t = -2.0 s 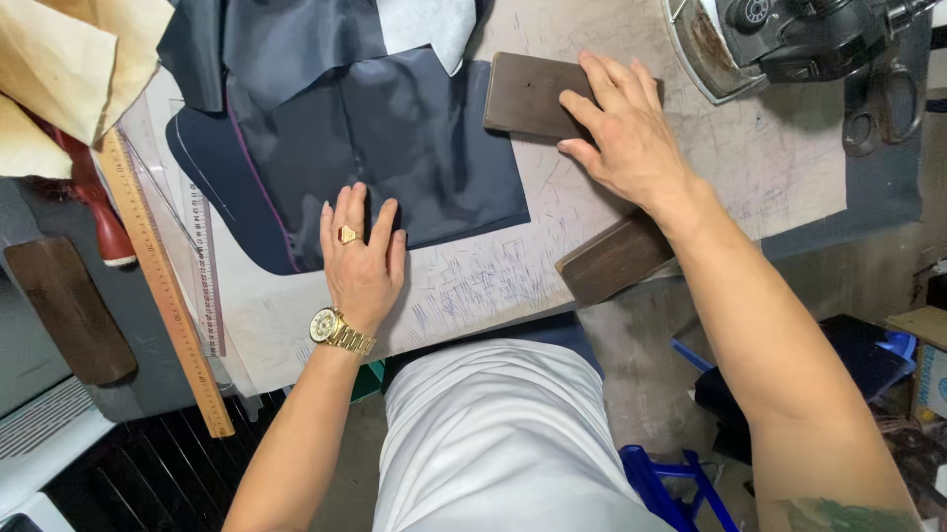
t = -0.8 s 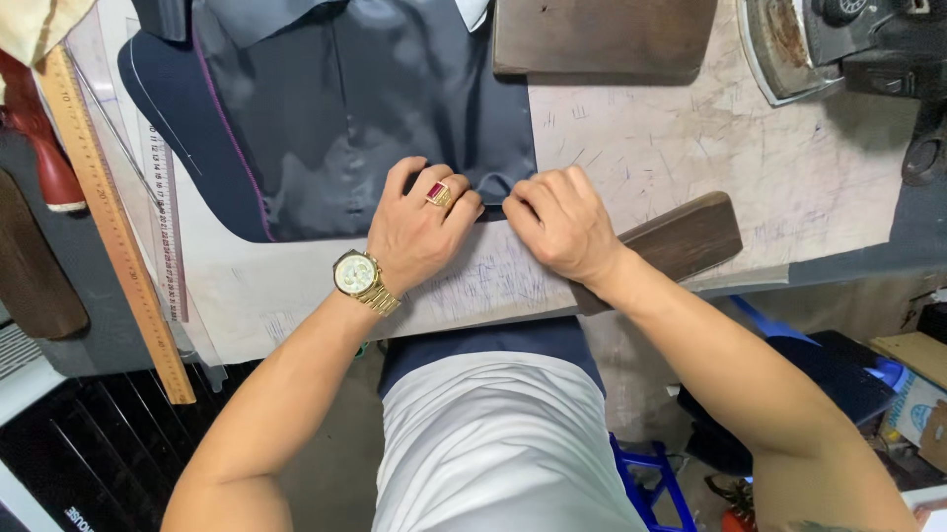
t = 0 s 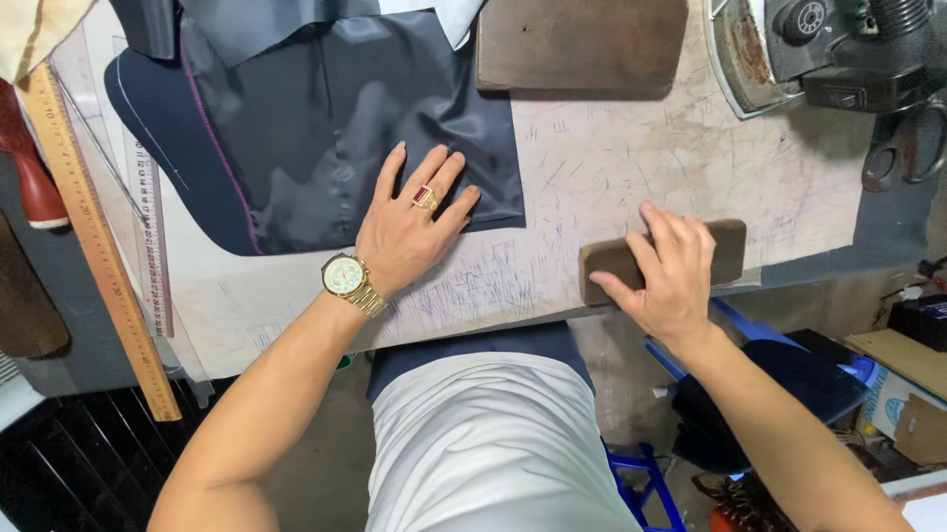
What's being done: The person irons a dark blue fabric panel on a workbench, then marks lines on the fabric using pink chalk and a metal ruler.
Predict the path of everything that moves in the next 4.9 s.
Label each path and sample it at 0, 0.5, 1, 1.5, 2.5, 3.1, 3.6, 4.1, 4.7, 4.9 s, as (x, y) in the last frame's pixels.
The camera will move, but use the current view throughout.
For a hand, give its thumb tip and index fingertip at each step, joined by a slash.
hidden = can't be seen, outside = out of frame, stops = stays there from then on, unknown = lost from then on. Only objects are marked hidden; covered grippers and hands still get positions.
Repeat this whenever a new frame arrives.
dark blue lined fabric panel: (318, 118) (322, 122) (314, 80) stops
steam iron with teal hose: (821, 52) (821, 52) (821, 52) (821, 52) (569, 278) (565, 296) (544, 330) (499, 283) (482, 272) (478, 298)
narrow dark wooden block: (661, 262) (673, 251) (733, 242) (746, 242) stops
left hand: (468, 207)/(477, 189) (480, 219)/(481, 216) (477, 215)/(482, 215) (463, 212)/(476, 211) (469, 218)/(486, 206) (428, 219)/(441, 202) (404, 211)/(420, 192) (388, 209)/(399, 188) (348, 212)/(352, 183) (349, 211)/(355, 182)
right hand: (589, 272)/(629, 236) (517, 234)/(510, 228) (667, 204)/(685, 192) (831, 14)/outside (529, 299)/(569, 282) (537, 315)/(579, 298) (521, 354)/(555, 324) (452, 319)/(495, 288) (443, 311)/(482, 284) (427, 348)/(468, 309)

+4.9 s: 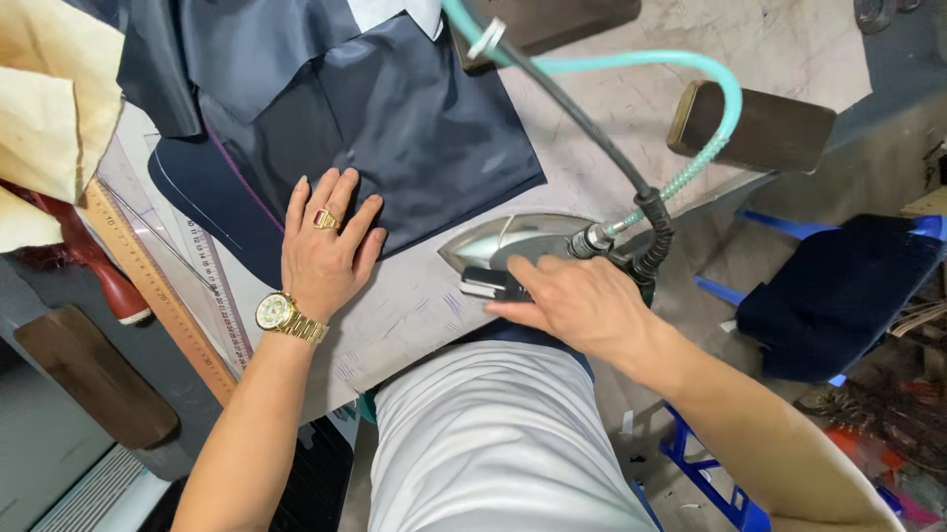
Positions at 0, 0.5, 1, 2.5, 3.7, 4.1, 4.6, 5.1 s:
dark blue lined fabric panel: (318, 118) (318, 118) (318, 118) (324, 97) stops
steam iron with teal hose: (525, 259) (661, 247) (644, 191) (697, 150) (639, 198) (624, 200) (620, 205) (656, 197)
left hand: (383, 224)/(381, 196) (479, 227)/(488, 198) (483, 203)/(486, 182) (496, 181)/(493, 149) (499, 198)/(527, 166) (473, 213)/(496, 182) (470, 214)/(490, 184) (460, 223)/(491, 196)
right hand: (494, 317)/(519, 273) (646, 268)/(663, 239) (620, 218)/(642, 182) (545, 168)/(536, 171) (624, 212)/(645, 180) (599, 231)/(620, 191) (596, 233)/(619, 192) (630, 222)/(659, 178)

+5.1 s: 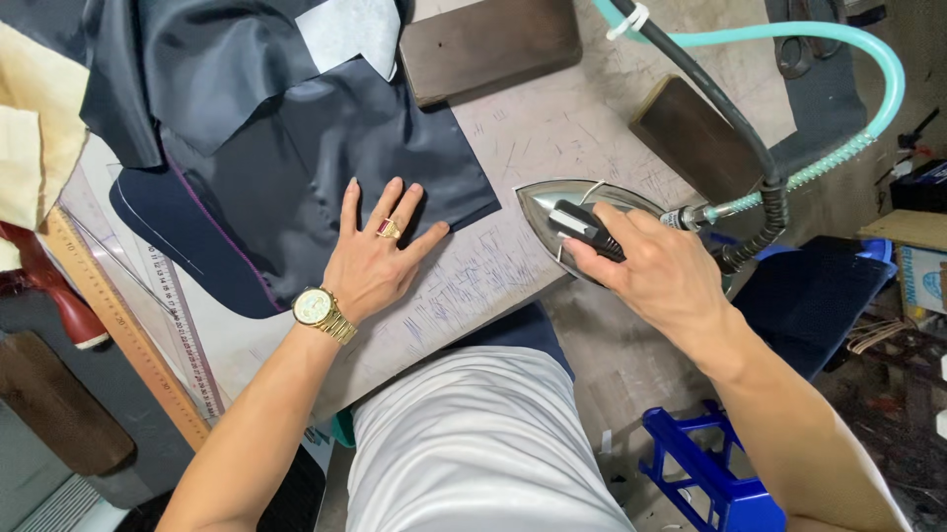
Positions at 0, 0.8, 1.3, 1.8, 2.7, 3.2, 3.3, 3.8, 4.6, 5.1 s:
dark blue lined fabric panel: (274, 140) (274, 140) (274, 140) (274, 140) (274, 140) (274, 140) (286, 117) (283, 169) (305, 239) (331, 181)
steam iron with teal hose: (592, 229) (723, 143) outside outside outside outside stops
wide brown wooden block: (490, 49) (490, 49) (490, 49) (490, 49) (324, 279) (196, 409) stops
narrow dark wooden block: (698, 142) (698, 142) (698, 142) (698, 142) (698, 142) (717, 122) (727, 112) stops
left hand: (420, 250)/(448, 224) (414, 255)/(425, 239) (395, 269)/(395, 243) (412, 237)/(413, 208) (377, 296)/(307, 283) (252, 291)/(220, 282) (226, 272)/(174, 274) (268, 343)/(250, 338) (84, 165)/(74, 176) (104, 148)/(89, 152)
right hand: (571, 251)/(597, 211) (732, 91)/(738, 87) outside (567, 65)/(564, 16) outside (668, 123)/(679, 87) (646, 128)/(642, 110) (477, 160)/(484, 113) outside (570, 149)/(571, 169)

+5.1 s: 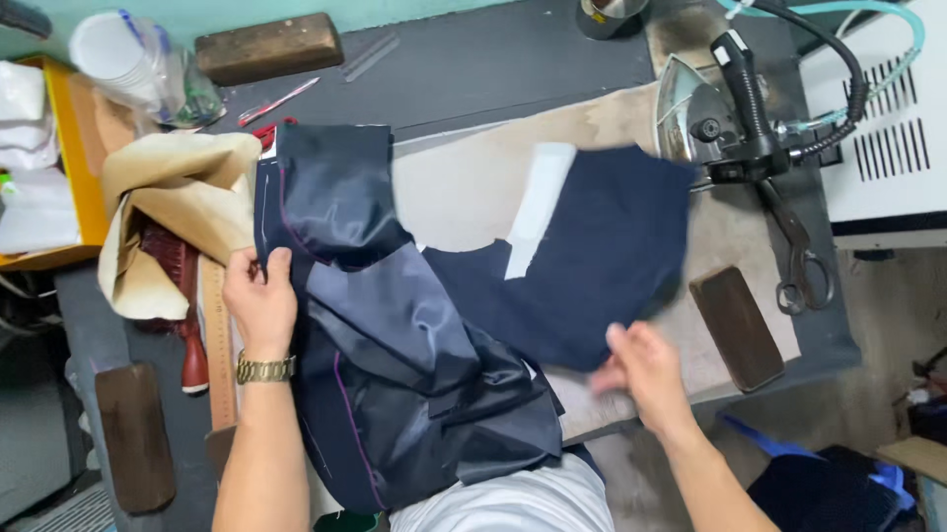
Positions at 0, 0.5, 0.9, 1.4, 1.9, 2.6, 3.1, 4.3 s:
dark blue lined fabric panel: (436, 318) (418, 361) (423, 264) (406, 210) (356, 217) (428, 221) (433, 229) (441, 261)
left hand: (282, 251)/(270, 252) (291, 272)/(290, 258) (332, 231)/(336, 214) (318, 271)/(326, 283) (162, 272)/(175, 282) (331, 279)/(340, 289) (346, 281)/(354, 291) (302, 408)/(255, 390)
right hand: (612, 333)/(610, 347) (579, 346)/(579, 346) (635, 188)/(674, 160) (561, 234)/(572, 223) (448, 228)/(483, 194) (511, 379)/(503, 361) (550, 350)/(537, 332) (534, 383)/(541, 363)

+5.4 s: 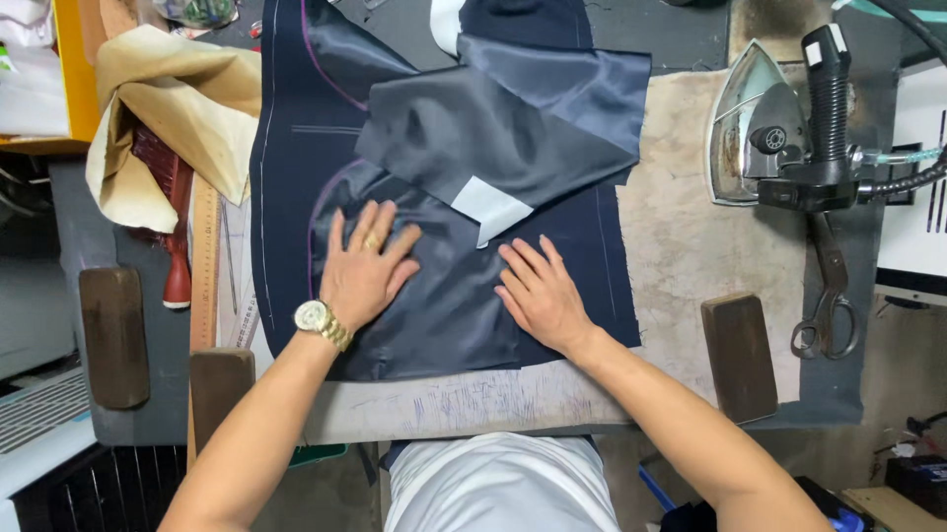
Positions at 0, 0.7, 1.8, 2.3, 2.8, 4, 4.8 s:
dark blue lined fabric panel: (451, 199) (432, 203) (430, 254) (430, 254) (442, 243) (436, 224) (449, 205)
left hand: (420, 261)/(417, 227) (229, 188)/(222, 190) (384, 395)/(389, 359) (460, 394)/(458, 368) (479, 392)/(469, 376) (334, 221)/(330, 203) (292, 53)/(226, 27)
right hand: (493, 286)/(501, 270) (447, 293)/(452, 280) (490, 385)/(487, 379) (560, 359)/(566, 351) (549, 383)/(549, 375) (479, 302)/(482, 285) (479, 262)/(494, 239)

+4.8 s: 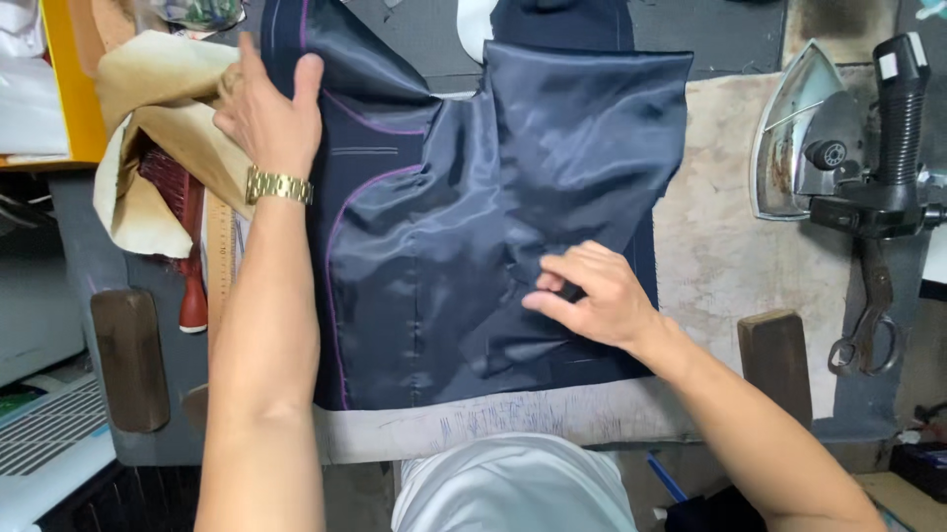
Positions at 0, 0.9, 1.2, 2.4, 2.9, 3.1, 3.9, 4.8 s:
dark blue lined fabric panel: (481, 222) (456, 216) (456, 216) (456, 216) (470, 232) (469, 224) (491, 271) (491, 271)
left hand: (312, 60)/(240, 33) (402, 208)/(384, 163) (391, 215)/(378, 177) (442, 236)/(432, 198) (584, 345)/(578, 276) (473, 249)/(468, 224) (509, 300)/(518, 279) (440, 383)/(442, 363)
right hand: (523, 296)/(540, 271) (491, 269)/(498, 245) (532, 289)/(536, 278) (596, 257)/(608, 244) (598, 276)/(620, 262) (574, 271)/(581, 254) (569, 242)/(570, 230) (559, 371)/(562, 362)

